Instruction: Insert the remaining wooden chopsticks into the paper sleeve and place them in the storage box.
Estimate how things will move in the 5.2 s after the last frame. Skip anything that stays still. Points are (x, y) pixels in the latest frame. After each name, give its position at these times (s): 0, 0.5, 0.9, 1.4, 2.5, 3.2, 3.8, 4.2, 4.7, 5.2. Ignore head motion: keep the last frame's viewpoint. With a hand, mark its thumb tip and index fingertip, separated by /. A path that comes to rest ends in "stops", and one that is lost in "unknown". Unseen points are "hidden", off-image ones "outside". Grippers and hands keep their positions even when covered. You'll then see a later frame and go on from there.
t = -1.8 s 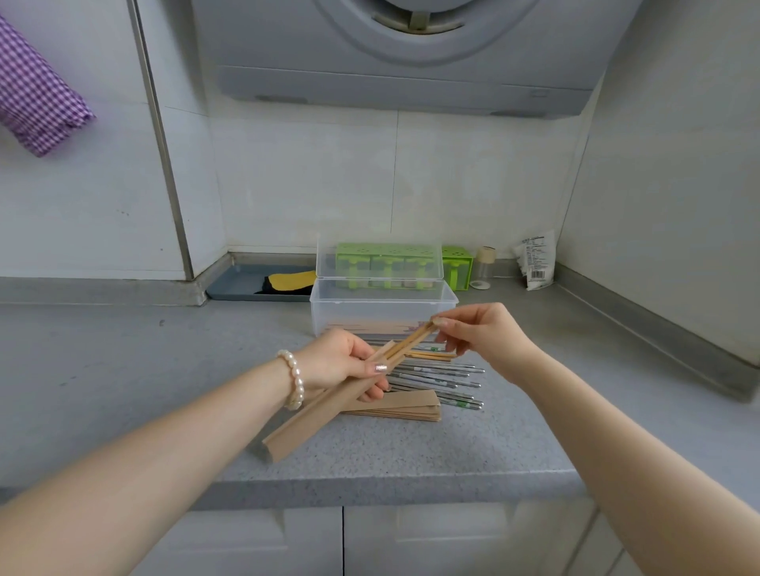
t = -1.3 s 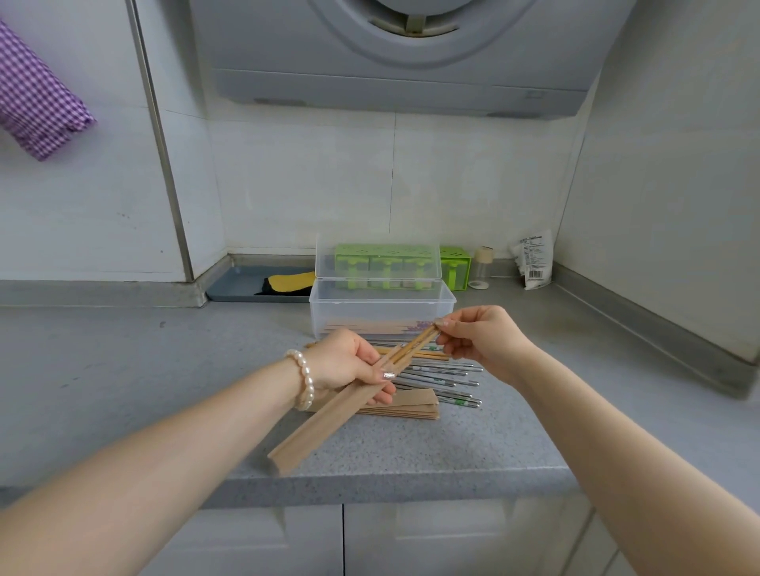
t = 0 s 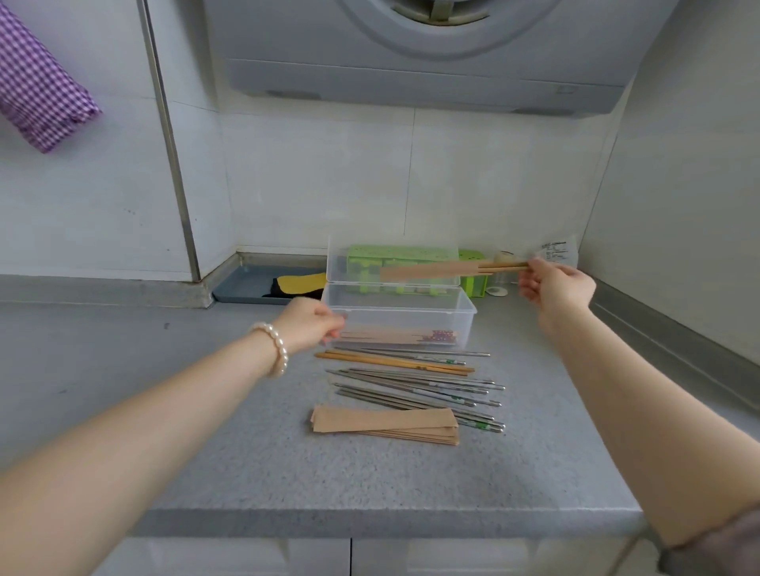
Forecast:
brown paper sleeve: (430, 271) (391, 309) (380, 328) (380, 328) (380, 328) hidden hidden hidden hidden hidden
pair of wooden chopsticks: (493, 267) (431, 299) (424, 330) hidden hidden hidden hidden hidden hidden hidden
brown paper sleeve: (385, 419) (385, 419) (385, 419) (388, 420) (389, 408) (368, 338) (375, 406) (370, 416) (360, 430) (362, 432)
wooden chopstick: (395, 361) (395, 361) (395, 361) (382, 358) (363, 362) (339, 316) (531, 270) (554, 266) (513, 268) (480, 289)
left hand: (346, 317)/(343, 330) (360, 360)/(362, 360) (378, 389)/(378, 388) (378, 431)/(375, 403) (373, 387)/(375, 384) (374, 318)/(385, 327) (413, 350)/(426, 343) (412, 336)/(431, 350) (418, 354)/(428, 375) (411, 348)/(432, 368)
right hand: (525, 257)/(529, 268) (444, 275)/(469, 268) (438, 299)/(436, 300) (431, 369)/(431, 365) (405, 407)/(411, 399) (370, 385)/(388, 389) (458, 269)/(458, 309) (446, 281)/(450, 324) (438, 297)/(451, 336) (416, 320)/(433, 352)

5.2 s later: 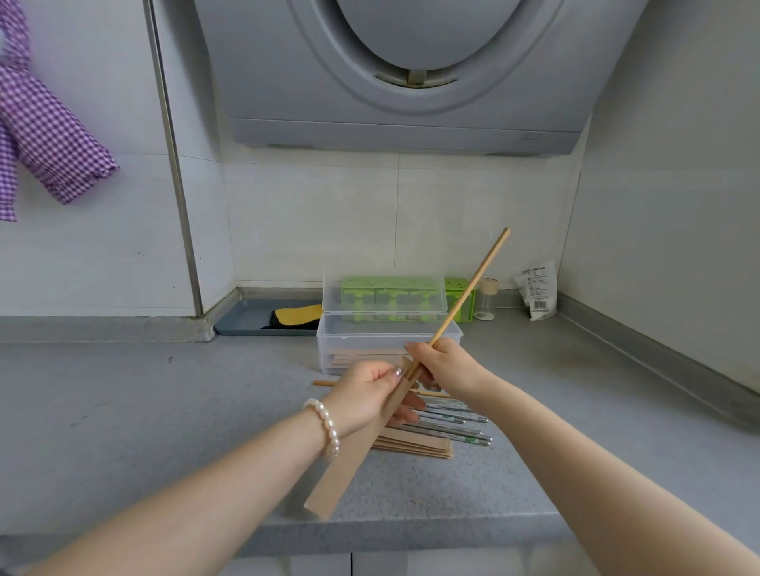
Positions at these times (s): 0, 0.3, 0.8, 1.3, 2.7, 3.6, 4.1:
brown paper sleeve: (359, 447) (347, 450) (334, 455) (332, 451) (317, 441) (345, 463) (348, 461)
wooden chopstick: (454, 311) (438, 341) (413, 369) (399, 384) (349, 357) (399, 388) (403, 393)
wooden chopstick: (425, 393) (425, 393) (425, 393) (425, 393) (406, 302) (443, 307) (455, 319)
left hand: (400, 368)/(420, 385) (400, 369)/(409, 394) (395, 375)/(400, 398) (394, 374)/(397, 398) (348, 384)/(349, 386) (392, 414)/(396, 411) (400, 415)/(402, 414)
right hand: (405, 342)/(420, 371) (454, 291)/(457, 295) (468, 298)/(471, 297) (421, 346)/(430, 347) (459, 347)/(450, 353) (413, 348)/(417, 346) (420, 364)/(420, 359)

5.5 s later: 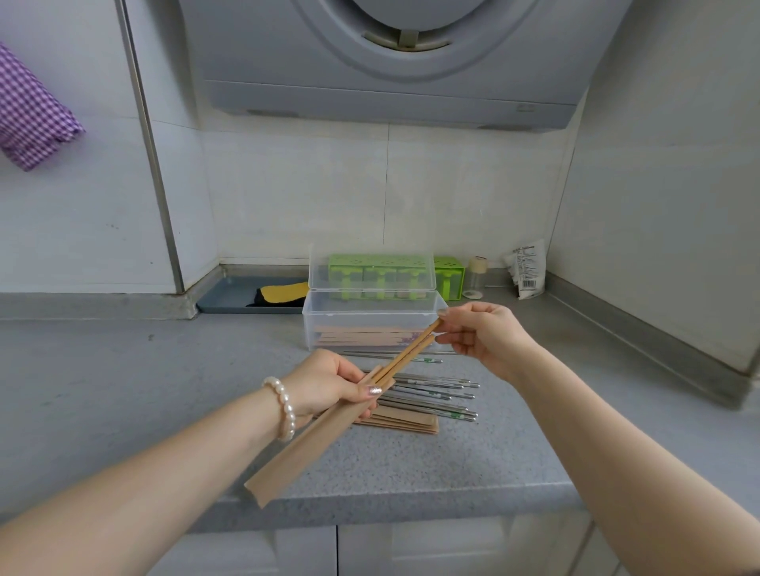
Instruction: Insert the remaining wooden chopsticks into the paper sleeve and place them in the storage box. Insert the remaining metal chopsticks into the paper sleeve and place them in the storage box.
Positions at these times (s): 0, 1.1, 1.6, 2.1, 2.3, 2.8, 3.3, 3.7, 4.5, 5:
brown paper sleeve: (319, 436) (312, 440) (355, 353) hidden hidden hidden (353, 323) stops
wooden chopstick: (389, 367) (389, 372) (424, 314) hidden hidden hidden (404, 312) (404, 312) (404, 312) hidden
wooden chopstick: (398, 365) (394, 373) (426, 316) hidden hidden hidden (406, 313) (406, 313) (406, 313) hidden
brown paper sleeve: (398, 416) (398, 416) (398, 416) (398, 416) (398, 416) (398, 416) (398, 416) (381, 412) (382, 413) (381, 404)
metal chopstick: hidden hidden hidden hidden hidden (407, 405) (407, 405) (407, 405) (402, 398) (422, 343)
left hand: (378, 394)/(377, 398) (374, 398)/(373, 400) (372, 329)/(363, 348) (335, 348)/(336, 354) (338, 358)/(337, 359) (341, 361)/(344, 364) (352, 388)/(356, 381) (362, 411)/(366, 401) (359, 421)/(360, 396) (362, 411)/(365, 384)
right hand: (436, 318)/(442, 320) (417, 332)/(417, 348) (455, 295)/(455, 294) unknown

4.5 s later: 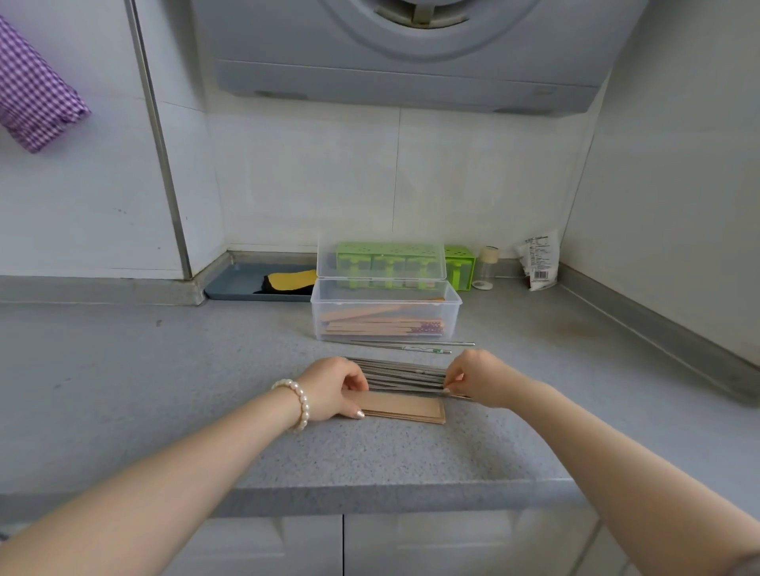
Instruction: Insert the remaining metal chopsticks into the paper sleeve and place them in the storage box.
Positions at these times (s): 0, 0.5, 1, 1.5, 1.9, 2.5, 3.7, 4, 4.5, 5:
brown paper sleeve: (389, 404) (389, 395) (415, 390) (380, 371) (334, 383) (318, 399) (335, 431) (329, 441) (335, 434) (316, 432)
metal chopstick: (410, 388) (432, 334) (419, 320) (422, 308) (401, 302) (446, 317) (414, 380) (411, 381) (407, 374) (364, 358)
left hand: (366, 411)/(368, 385) (369, 402)/(373, 374) (398, 393)/(399, 351) (376, 314)/(396, 317) (365, 337)/(375, 336) (360, 355)/(375, 350) (397, 383)/(401, 410) (396, 383)/(402, 411) (398, 373)/(407, 398) (361, 373)/(365, 380)
right hand: (448, 385)/(444, 386) (450, 338)/(437, 361) (411, 386)/(431, 357) (382, 361)/(415, 355) (441, 312)/(440, 344) (479, 311)/(488, 308) (438, 318)/(455, 334) (438, 283)/(413, 323) (400, 291)/(372, 343) (442, 382)/(445, 379)

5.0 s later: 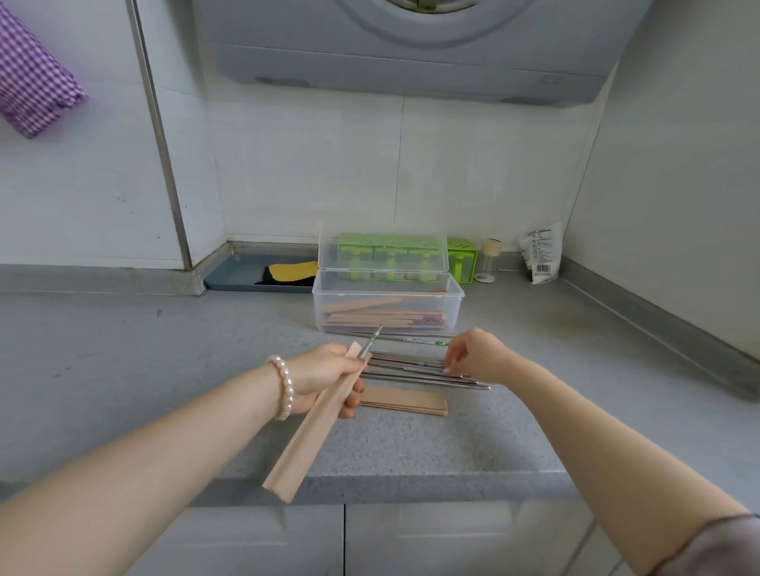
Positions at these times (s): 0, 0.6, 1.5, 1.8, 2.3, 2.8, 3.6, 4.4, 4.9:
brown paper sleeve: (318, 423) (311, 424) (335, 420) (333, 418) (354, 419) (339, 422) (336, 433) (382, 325) (375, 313)
metal chopstick: (366, 349) (369, 358) (400, 359) (396, 360) (418, 358) (403, 353) (401, 356) (452, 300) hidden
metal chopstick: (418, 378) (411, 377) (467, 309) (464, 315) (421, 350) (403, 348) (399, 357) (452, 294) hidden
left hand: (363, 364)/(367, 372) (359, 381)/(361, 382) (377, 397)/(383, 385) (377, 397)/(382, 385) (397, 393)/(404, 387) (390, 380)/(399, 380) (380, 350)/(392, 373) (354, 287)/(352, 308) (349, 366)/(353, 367)
right hand: (444, 374)/(446, 371) (437, 378)/(440, 375) (510, 264)/(517, 280) (503, 265)/(512, 280) (453, 309)/(431, 333) (437, 315)/(436, 312) (423, 317)/(413, 322) (478, 292)/(475, 289) unknown

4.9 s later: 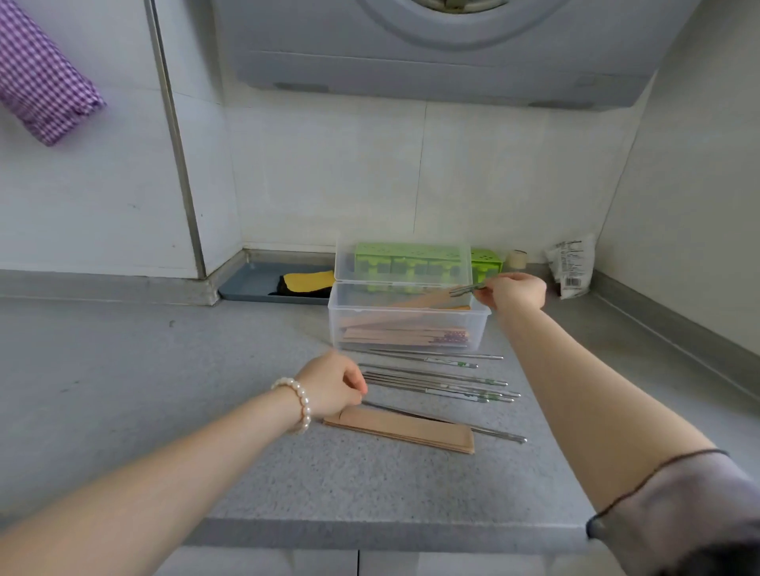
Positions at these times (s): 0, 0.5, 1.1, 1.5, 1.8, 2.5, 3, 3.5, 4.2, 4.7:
brown paper sleeve: (400, 426) (403, 427) (398, 406) (404, 354) (394, 376) (377, 422) (374, 410) (368, 444) (367, 456) (379, 509)
metal chopstick: (439, 420) (439, 420) (439, 420) (439, 420) (439, 420) (440, 371) (486, 316) (518, 334) (506, 345) (490, 387)
left hand: (366, 391)/(370, 392) (370, 429)/(366, 406) (369, 385)/(367, 384) (380, 317)/(380, 323) (392, 336)/(404, 345) (397, 387)/(402, 395) (410, 387)/(425, 370) (415, 397)/(427, 389) (419, 392)/(435, 411) (454, 437)/(462, 462)

